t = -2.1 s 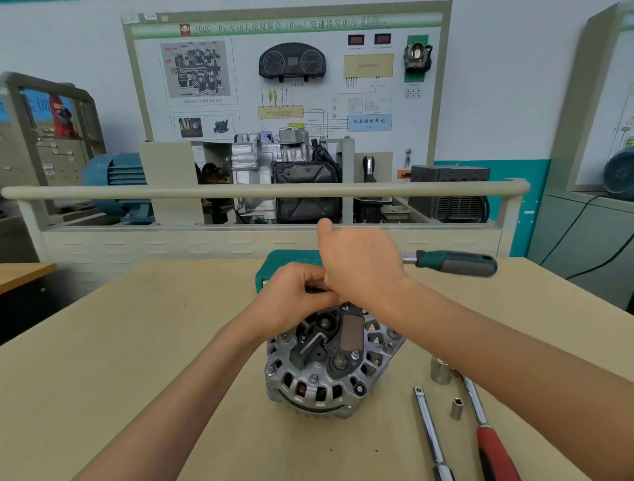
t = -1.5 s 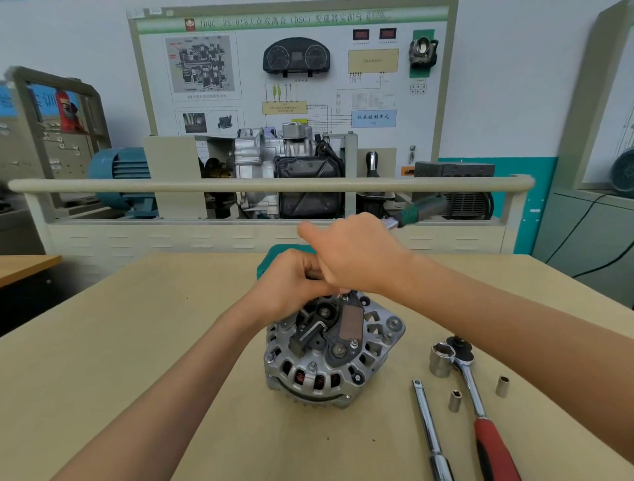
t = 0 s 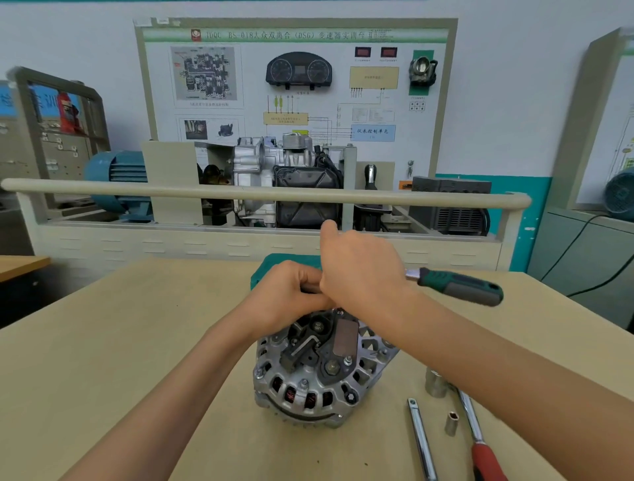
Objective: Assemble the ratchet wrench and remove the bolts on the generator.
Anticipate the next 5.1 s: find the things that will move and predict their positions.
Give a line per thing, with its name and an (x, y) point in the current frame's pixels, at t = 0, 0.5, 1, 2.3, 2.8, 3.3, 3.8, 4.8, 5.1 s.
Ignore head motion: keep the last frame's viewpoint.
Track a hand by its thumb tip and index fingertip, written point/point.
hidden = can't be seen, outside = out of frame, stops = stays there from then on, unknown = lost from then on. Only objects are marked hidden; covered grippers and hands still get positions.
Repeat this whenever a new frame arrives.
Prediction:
green-handled ratchet wrench: (424, 277) (392, 228) (418, 257) (429, 292) (396, 230) (384, 233) (316, 223) (339, 223) (293, 236)
left hand: (338, 301)/(347, 307) (342, 304)/(349, 298) (343, 303)/(351, 304) (332, 301)/(331, 315) (334, 304)/(335, 312) (326, 298)/(344, 315) (343, 302)/(344, 298) (336, 302)/(348, 287) (342, 303)/(349, 297)
right hand: (330, 256)/(328, 227) (310, 271)/(279, 244) (326, 259)/(315, 226) (323, 256)/(339, 223) (319, 267)/(316, 264) (354, 240)/(366, 243) (313, 221)/(296, 234) (329, 222)/(316, 221) (286, 235)/(281, 251)

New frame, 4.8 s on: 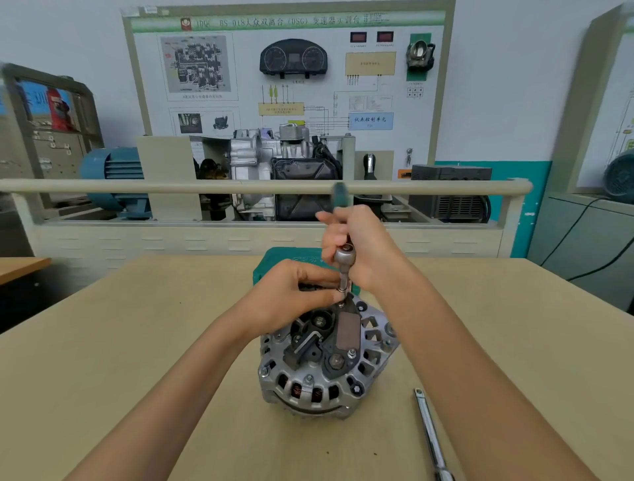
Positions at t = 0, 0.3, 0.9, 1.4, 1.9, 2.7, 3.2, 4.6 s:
green-handled ratchet wrench: (342, 216) (296, 231) (303, 228) (378, 220) (404, 232) (301, 237) (334, 217) (354, 220)
left hand: (342, 296)/(353, 280) (347, 297)/(354, 291) (349, 297)/(361, 277) (349, 299)/(359, 288) (346, 298)/(360, 294) (350, 302)/(346, 283) (349, 298)/(354, 292) (339, 286)/(359, 276)
right hand: (331, 216)/(318, 214) (289, 230)/(285, 247) (292, 224)/(305, 240) (367, 207)/(357, 219) (387, 218)/(367, 230) (293, 226)/(299, 243) (323, 208)/(316, 224) (345, 206)/(338, 218)

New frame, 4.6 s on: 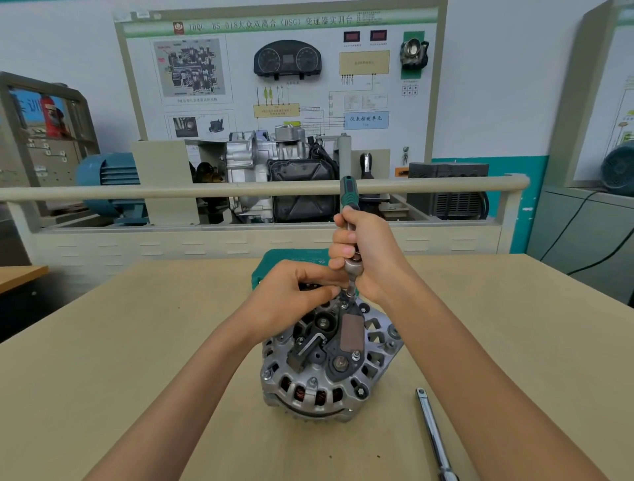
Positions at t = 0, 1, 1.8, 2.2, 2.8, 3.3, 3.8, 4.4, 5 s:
green-handled ratchet wrench: (351, 220) (317, 225) (316, 221) (299, 238) (305, 241) (337, 214) (357, 214) (365, 217) (365, 217)
left hand: (337, 287)/(357, 277) (348, 297)/(359, 285) (346, 300)/(351, 293) (346, 297)/(346, 283) (349, 310)/(340, 308) (349, 296)/(359, 289) (347, 292)/(361, 280) (337, 288)/(355, 269) (338, 289)/(357, 275)
right hand: (342, 206)/(334, 219) (301, 214)/(300, 231) (305, 210)/(301, 225) (280, 237)/(290, 250) (288, 234)/(298, 247) (320, 203)/(320, 222) (343, 198)/(341, 214) (352, 203)/(350, 216) (352, 200)/(350, 213)

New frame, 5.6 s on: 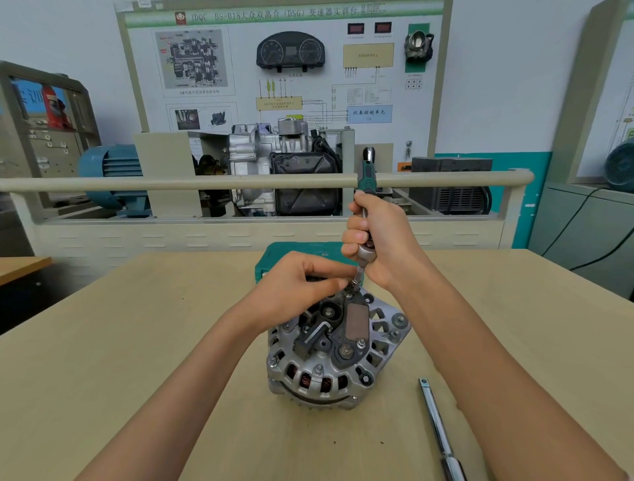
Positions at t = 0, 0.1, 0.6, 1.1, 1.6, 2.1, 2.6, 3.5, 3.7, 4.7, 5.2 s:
green-handled ratchet wrench: (367, 208) (366, 208) (354, 205) (332, 210) (337, 213) (402, 222) (340, 210) (379, 214) (359, 205) (390, 249) (393, 249)
left hand: (344, 281)/(365, 268) (344, 281)/(363, 267) (347, 285)/(361, 269) (353, 282)/(365, 271) (358, 284)/(366, 277) (356, 286)/(366, 276) (349, 290)/(361, 287) (338, 296)/(347, 304) (348, 295)/(358, 287) (355, 281)/(352, 284) (355, 280)/(346, 289)
right hand: (351, 192)/(349, 205) (350, 192)/(348, 205) (338, 192)/(338, 205) (314, 200)/(318, 212) (319, 200)/(320, 216) (392, 212)/(381, 214) (329, 200)/(314, 207) (369, 207)/(353, 213) (351, 198)/(333, 209) (384, 246)/(371, 261) (389, 247)/(375, 260)

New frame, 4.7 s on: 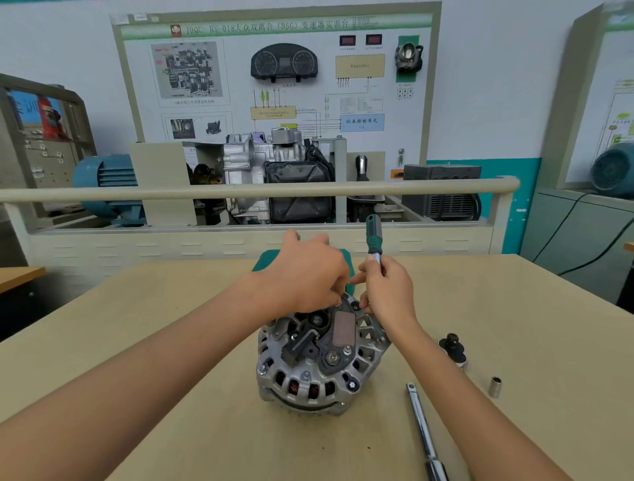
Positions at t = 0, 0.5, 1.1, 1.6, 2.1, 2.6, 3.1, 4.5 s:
green-handled ratchet wrench: (376, 257) (380, 257) (361, 217) (358, 217) (321, 221) (399, 234) (362, 223) (387, 233)
left hand: (342, 288)/(339, 292) (342, 288)/(333, 297) (323, 285)/(341, 279) (323, 284)/(340, 281) (340, 293)/(349, 283) (340, 296)/(346, 287) (342, 292)/(340, 293) (337, 293)/(333, 288)
right hand: (371, 254)/(359, 269) (376, 255)/(363, 268) (356, 205)/(342, 217) (351, 205)/(337, 218) (313, 211)/(298, 229) (377, 222)/(361, 219) (354, 215)/(341, 218) (363, 232)/(359, 220)

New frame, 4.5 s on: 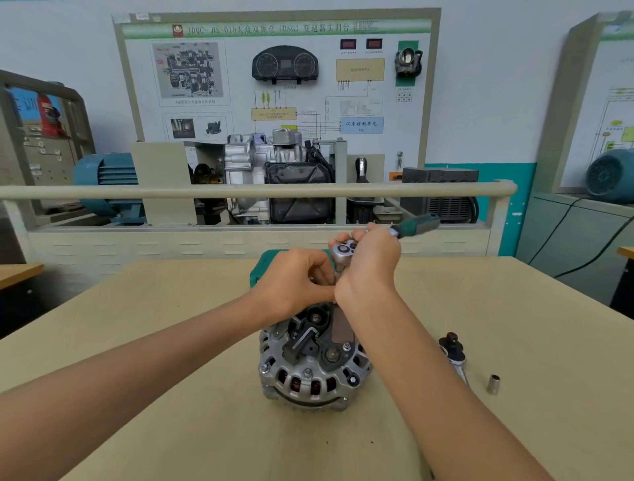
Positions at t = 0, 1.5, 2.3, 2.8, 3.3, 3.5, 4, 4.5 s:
green-handled ratchet wrench: (390, 233) (381, 221) (401, 235) (437, 218) (394, 247) (391, 251) (399, 258) (394, 256)
left hand: (341, 291)/(338, 286) (344, 292)/(347, 285) (337, 290)/(343, 289) (334, 296)/(339, 290) (335, 292)/(336, 290) (343, 292)/(334, 292) (359, 292)/(356, 279) (349, 279)/(326, 291)
right hand: (367, 232)/(364, 220) (355, 227)/(356, 214) (380, 229)/(376, 222) (417, 219)/(409, 213) (383, 245)/(374, 242) (382, 251)/(374, 246) (386, 262)/(379, 256) (384, 255)/(375, 255)

